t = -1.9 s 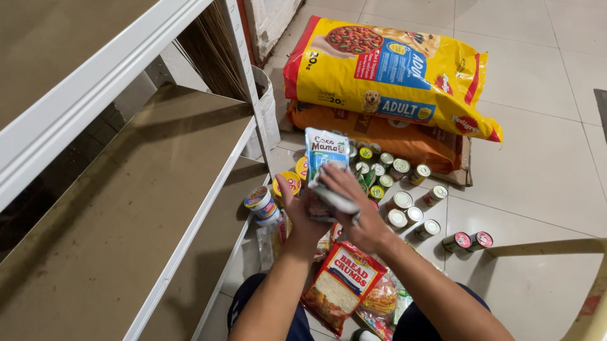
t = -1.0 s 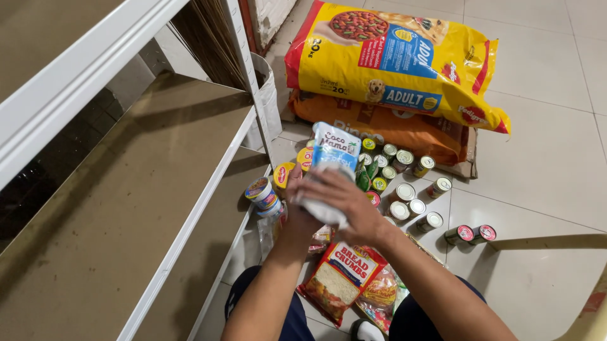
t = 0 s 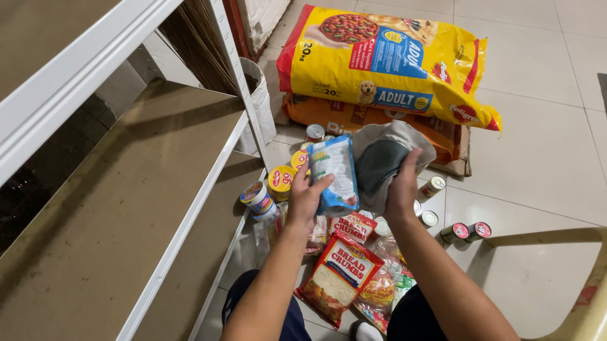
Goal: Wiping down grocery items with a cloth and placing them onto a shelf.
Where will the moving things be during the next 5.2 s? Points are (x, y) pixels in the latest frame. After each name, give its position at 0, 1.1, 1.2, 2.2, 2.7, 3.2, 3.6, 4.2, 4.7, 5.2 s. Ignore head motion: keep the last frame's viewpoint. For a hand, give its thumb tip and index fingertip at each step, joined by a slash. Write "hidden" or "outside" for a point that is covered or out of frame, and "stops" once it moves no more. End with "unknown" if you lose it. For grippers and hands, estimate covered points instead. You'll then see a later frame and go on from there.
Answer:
blue and white Coco Mama pouch: (334, 176) (334, 182) (336, 171) (353, 186) (344, 197) (253, 93) outside outside outside outside
grey and white cloth: (387, 163) (349, 166) (327, 192) (373, 148) (393, 157) (366, 161) (360, 167) (331, 165) (333, 171) (337, 173)
left hand: (331, 174)/(321, 160) (287, 173)/(335, 163) (288, 172)/(335, 163) (339, 177)/(358, 169) (342, 190)/(347, 191) (261, 108)/(247, 85) outside outside outside outside
right hand: (416, 152)/(381, 144) (339, 180)/(329, 155) (330, 201)/(313, 174) (377, 148)/(371, 141) (424, 140)/(392, 133) (391, 139)/(368, 141) (372, 144)/(363, 170) (341, 148)/(343, 165) (337, 164)/(332, 161) (340, 161)/(340, 164)

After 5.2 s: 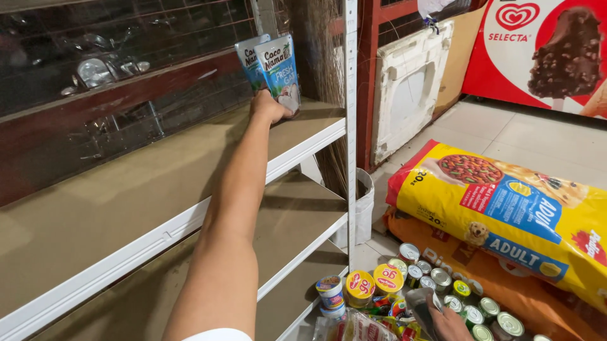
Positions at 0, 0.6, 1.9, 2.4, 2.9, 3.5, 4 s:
blue and white Coco Mama pouch: hidden (413, 304) (413, 304) (413, 304) (417, 290) (478, 282) (449, 302)
grey and white cloth: (423, 311) (449, 325) (535, 332) outside outside outside (521, 317)
left hand: (292, 116)/(274, 95) (290, 111)/(275, 102) (401, 175)/(387, 162) (414, 311)/(406, 290) (417, 291)/(413, 286) (459, 249)/(462, 247) (433, 285)/(451, 286)
right hand: (430, 298)/(429, 300) (460, 328)/(452, 312) (580, 322)/(561, 328) outside outside (546, 329)/(502, 318) (534, 325)/(510, 335)

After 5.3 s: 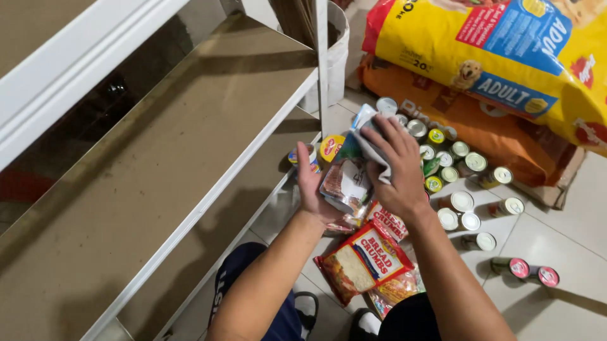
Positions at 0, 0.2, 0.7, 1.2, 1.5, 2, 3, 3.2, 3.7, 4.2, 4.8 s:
blue and white Coco Mama pouch: (353, 166) (348, 155) (394, 171) (437, 168) (449, 168) (418, 169) (366, 156) (368, 160) (372, 166) (394, 174) (432, 169)
grey and white cloth: (374, 147) (331, 193) (388, 183) (469, 149) (431, 178) (445, 143) (348, 178) (365, 161) (392, 140) (423, 138) (448, 153)
left hand: (295, 144)/(356, 139) (285, 147)/(346, 143) (329, 148)/(396, 152) (370, 140)/(443, 153) (372, 140)/(437, 153) (355, 139)/(420, 145) (302, 138)/(356, 138) (302, 139)/(361, 137) (311, 138)/(378, 139) (329, 139)/(399, 145) (364, 137)/(437, 146)
right hand: (358, 182)/(355, 141) (334, 211)/(322, 169) (389, 204)/(388, 159) (449, 171)/(459, 138) (430, 193)/(431, 155) (427, 163)/(431, 132) (341, 213)/(335, 157) (357, 186)/(358, 140) (382, 170)/(383, 129) (410, 159)/(414, 130) (433, 176)/(443, 138)

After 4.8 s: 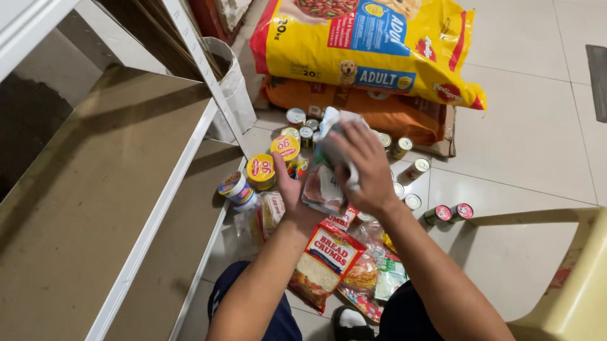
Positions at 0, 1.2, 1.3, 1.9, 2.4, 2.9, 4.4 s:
blue and white Coco Mama pouch: (330, 165) (330, 161) (330, 152) (334, 160) (329, 166) (335, 170) (330, 168)
grey and white cloth: (340, 147) (346, 140) (320, 175) (329, 174) (340, 147) (344, 158) (342, 161)
right hand: (335, 170)/(332, 135) (338, 160)/(335, 134) (319, 201)/(308, 169) (328, 192)/(317, 161) (337, 171)/(329, 143) (337, 181)/(330, 147) (326, 183)/(323, 154)

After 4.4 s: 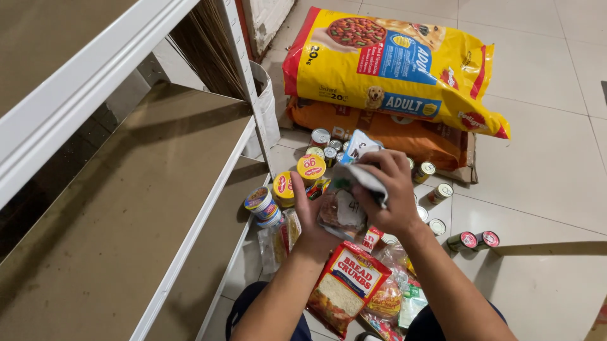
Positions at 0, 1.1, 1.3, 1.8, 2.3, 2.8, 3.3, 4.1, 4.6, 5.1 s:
blue and white Coco Mama pouch: (349, 188) (351, 173) (350, 177) (345, 182) (350, 170) (351, 171) (336, 175) (339, 183) (347, 182) (341, 168)
grey and white cloth: (365, 180) (342, 205) (371, 150) (365, 156) (336, 201) (344, 190) (358, 172) (359, 154) (367, 160) (340, 188)
left hand: (289, 177)/(355, 174) (289, 168)/(351, 172) (291, 166)/(356, 162) (287, 169)/(347, 162) (288, 162)/(349, 161) (281, 165)/(350, 161) (274, 169)/(343, 158) (283, 168)/(347, 163) (294, 164)/(351, 163) (285, 164)/(337, 158)
right hand: (349, 201)/(346, 173) (343, 222)/(325, 203) (366, 176)/(357, 158) (357, 176)/(352, 148) (336, 213)/(325, 183) (341, 215)/(330, 187) (345, 198)/(344, 160) (348, 179)/(340, 155) (354, 177)/(351, 148) (342, 191)/(336, 165)

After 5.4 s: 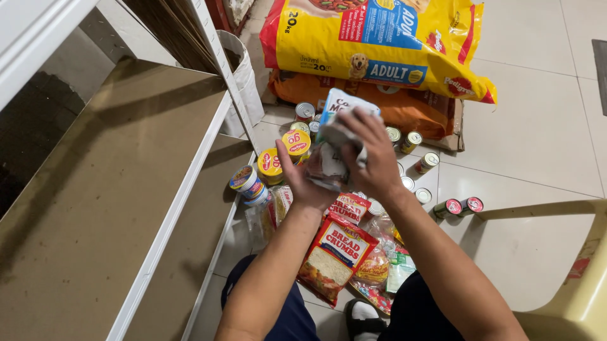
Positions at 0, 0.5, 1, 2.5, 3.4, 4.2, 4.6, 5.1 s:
blue and white Coco Mama pouch: (338, 140) (342, 142) (340, 142) (349, 145) (352, 132) (342, 137) stops
grey and white cloth: (343, 140) (354, 128) (356, 133) (366, 134) (345, 160) (331, 179) (337, 172) (338, 177)
left hand: (275, 141)/(332, 128) (284, 143)/(339, 132) (284, 145)/(345, 133) (292, 144)/(347, 135) (289, 146)/(342, 139) (279, 145)/(337, 139) (281, 146)/(336, 138) (276, 145)/(329, 133)
right hand: (338, 154)/(333, 129) (351, 152)/(342, 125) (348, 157)/(341, 126) (355, 150)/(358, 122) (338, 184)/(327, 149) (331, 195)/(322, 167) (332, 191)/(328, 166) (332, 195)/(327, 173)

